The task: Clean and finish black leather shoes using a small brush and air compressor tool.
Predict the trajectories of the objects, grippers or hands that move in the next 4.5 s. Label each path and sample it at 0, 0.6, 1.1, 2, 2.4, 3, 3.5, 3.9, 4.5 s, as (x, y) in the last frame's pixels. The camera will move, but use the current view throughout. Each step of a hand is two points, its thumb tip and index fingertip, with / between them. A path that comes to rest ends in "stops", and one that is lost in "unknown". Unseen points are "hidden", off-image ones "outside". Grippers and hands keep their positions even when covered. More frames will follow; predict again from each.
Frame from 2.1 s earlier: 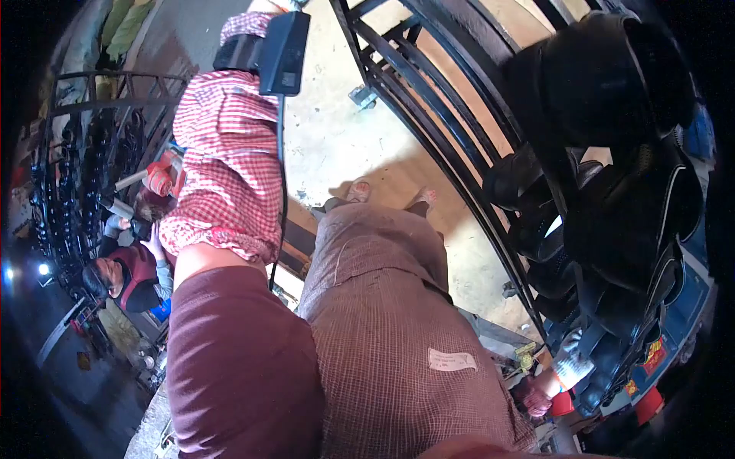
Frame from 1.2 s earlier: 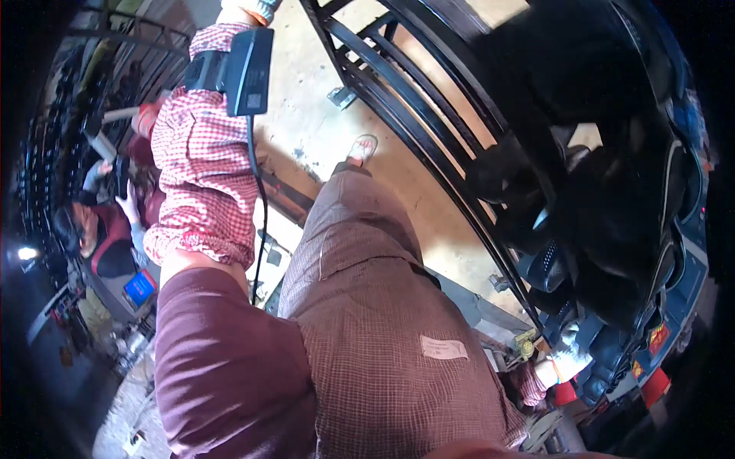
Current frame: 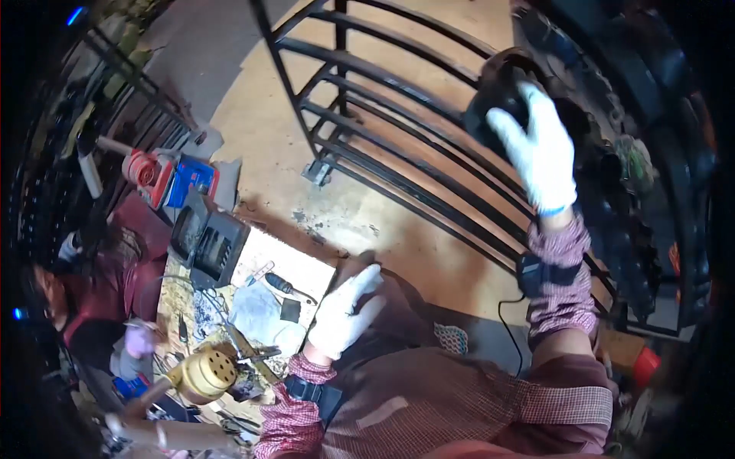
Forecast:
black leather loafer: (511, 101) (313, 414) (253, 419) (264, 403) (240, 408) (225, 403) (283, 419) (312, 368) (312, 369)
small dark square pad: (291, 310) (291, 310) (291, 310) (291, 310) (291, 310) (291, 310) (287, 313) (307, 341) (338, 379)
left hand: (374, 303)/(373, 268) (290, 432)/(297, 401) (239, 438)/(234, 409) (269, 415)/(274, 391) (243, 410)/(239, 391) (223, 428)/(211, 403) (275, 439)/(289, 408) (298, 388)/(292, 378) (289, 385)/(311, 354)
right hand: (496, 114)/(520, 86) (375, 418)/(355, 412) (305, 410)/(283, 406) (333, 429)/(310, 434) (343, 366)/(326, 356) (326, 348)/(306, 345) (305, 317)/(283, 315) (295, 296)/(274, 296) (337, 381)/(329, 379)

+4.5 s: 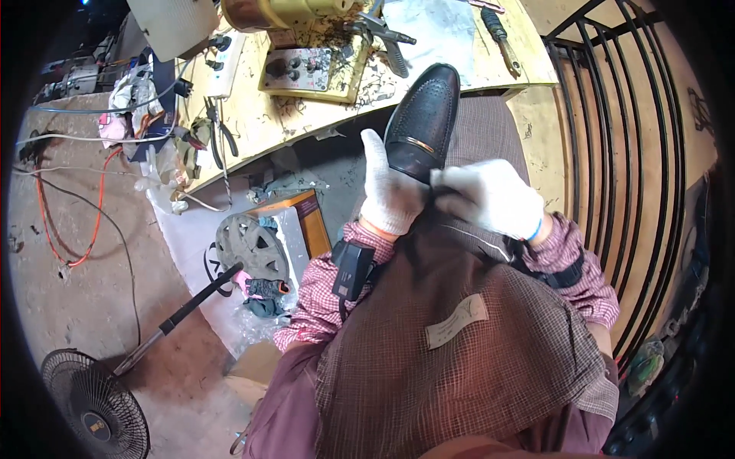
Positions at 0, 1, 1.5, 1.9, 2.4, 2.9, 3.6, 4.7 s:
black leather loafer: (418, 138) (439, 129) (440, 149) (434, 143) (422, 133) (422, 137) (409, 132) (394, 129)
small dark square pad: (438, 184) (459, 179) (470, 177) (471, 176) (454, 179) (437, 181) (435, 196) hidden
left hand: (363, 125)/(436, 123) (374, 132)/(450, 131) (396, 139)/(465, 139) (365, 134)/(441, 130) (344, 132)/(421, 123) (344, 131)/(415, 121) (330, 131)/(405, 116) (313, 137)/(381, 116)
right hand: (447, 182)/(438, 167) (442, 175)/(439, 152) (467, 186)/(468, 173) (468, 192)/(464, 173) (437, 163)/(435, 141) (436, 187)/(436, 172) (434, 202)/(430, 184) (431, 218)/(426, 196)

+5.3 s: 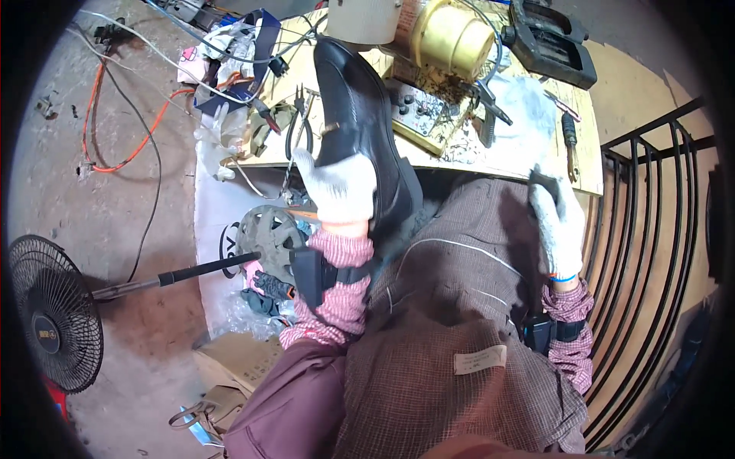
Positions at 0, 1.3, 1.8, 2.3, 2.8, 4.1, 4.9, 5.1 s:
black leather loafer: (362, 132) (412, 203) (401, 207) (389, 201) (389, 204) (403, 212) (390, 205) (376, 175)
small dark square pad: (542, 180) (556, 128) (533, 142) stops
small black-handled brush: (570, 142) hidden (571, 118) (559, 20) (583, 40) (449, 220) (559, 95) (548, 121)
left hand: (295, 149)/(347, 127) (354, 202)/(399, 185) (357, 203)/(380, 195) (348, 216)/(379, 213) (351, 214)/(380, 200) (384, 210)/(404, 196) (344, 207)/(373, 189) (326, 197)/(354, 176)
right hand: (537, 193)/(537, 180) (538, 160)/(535, 145) (576, 132)/(588, 112) (567, 23)/(567, 20) (589, 67)/(587, 58) (453, 236)/(453, 215) (559, 118)/(568, 105) (545, 148)/(554, 121)

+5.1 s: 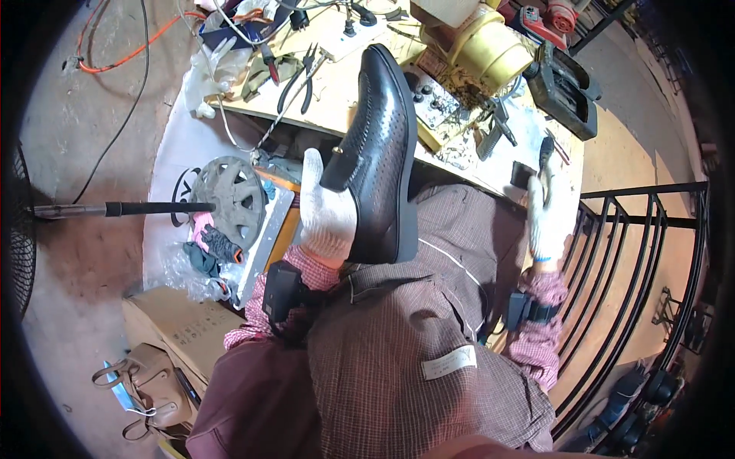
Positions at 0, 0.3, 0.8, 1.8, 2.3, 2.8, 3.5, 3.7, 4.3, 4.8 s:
black leather loafer: (377, 155) (374, 142) (409, 181) (414, 183) (409, 189) (369, 158) (395, 184) (404, 191) (409, 199) (409, 205)
air spray gun with blue hose: (498, 124) (498, 124) (499, 121) (495, 152) (466, 286) (517, 161) (513, 204) (485, 221) (504, 234) (527, 242)
left hand: (318, 162)/(354, 150) (308, 136)/(357, 126) (346, 162)/(406, 167) (366, 165)/(419, 169) (357, 159)/(409, 165) (361, 210)/(372, 194) (406, 242)/(385, 226) (422, 261)/(395, 250) (430, 276)/(427, 250) (408, 263)/(400, 238)
right hand: (535, 183)/(550, 163) (489, 219)/(507, 192) (484, 127)/(484, 122) (473, 168)/(479, 174) (449, 299)/(452, 291) (504, 169)/(504, 159) (508, 211)/(505, 186) (464, 246)/(473, 225) (477, 256)/(497, 242) (506, 258)/(507, 240)

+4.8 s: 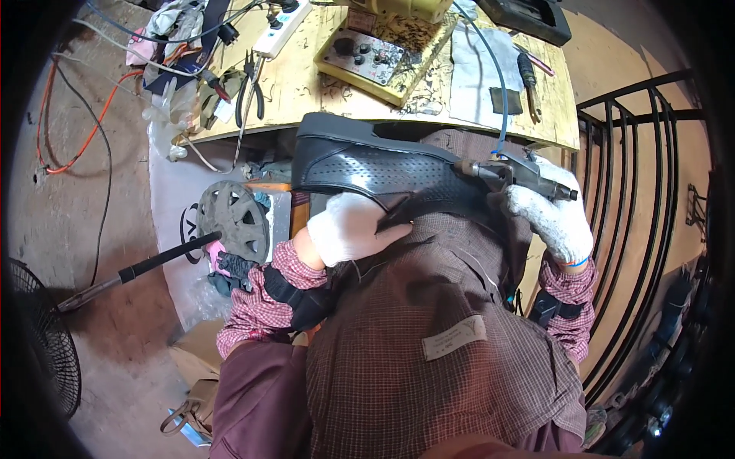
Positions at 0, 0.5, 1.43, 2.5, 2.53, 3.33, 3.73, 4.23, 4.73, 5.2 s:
black leather loafer: (390, 172) (345, 146) (575, 126) hidden hidden hidden hidden hidden hidden hidden
black leather loafer: hidden hidden hidden (670, 246) (633, 226) (318, 57) (273, 47) (326, 103) (296, 56) (284, 55)
air spray gun with blue hose: (523, 177) (525, 162) (456, 59) stops
left hand: (407, 232)/(394, 208) (332, 200)/(332, 179) (544, 121)/(560, 123) (450, 164)/(490, 163) (447, 166)/(487, 165) (257, 65)/(307, 45) (220, 61)/(258, 39) (340, 94)/(382, 96) (300, 44)/(345, 34) (266, 51)/(311, 24)
right hand: (505, 200)/(503, 179) (508, 180)/(513, 159) (503, 245)/(510, 241) (631, 296)/(647, 278) (589, 307)/(611, 284) (501, 221)/(511, 191) (505, 220)/(509, 189) (493, 224)/(496, 191) (500, 218)/(502, 188) (499, 211)/(499, 181)

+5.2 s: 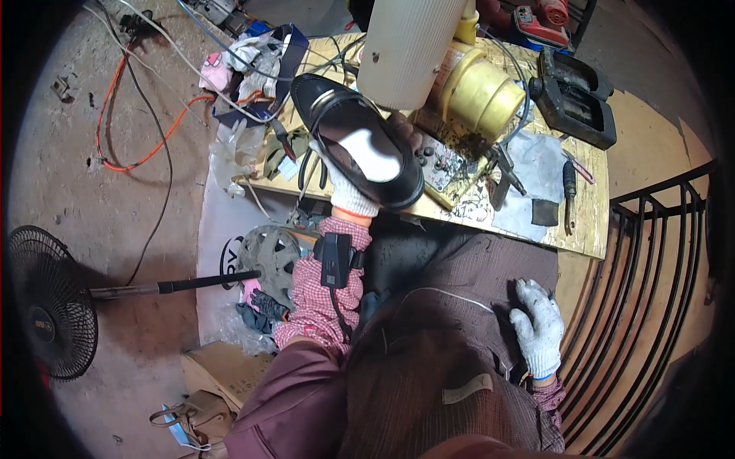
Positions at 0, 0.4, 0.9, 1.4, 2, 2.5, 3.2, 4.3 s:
black leather loafer: (356, 140) (337, 172) (468, 264) (474, 269) (498, 278) (502, 289) (506, 277) (506, 286)
small dark square pad: (544, 212) (544, 212) (537, 205) (529, 242) (509, 304) hidden hidden hidden
left hand: (340, 131)/(384, 114) (297, 192)/(344, 159) (455, 254)/(464, 254) (440, 232)/(495, 243) (457, 252)/(523, 268) (462, 257)/(514, 270) (455, 253)/(510, 262) (448, 253)/(507, 270)
right hand: (517, 314)/(522, 288) (534, 292)/(544, 268) (542, 213)/(542, 187) (484, 263)/(484, 244) (510, 315)/(511, 302) (499, 298)/(500, 283) stops

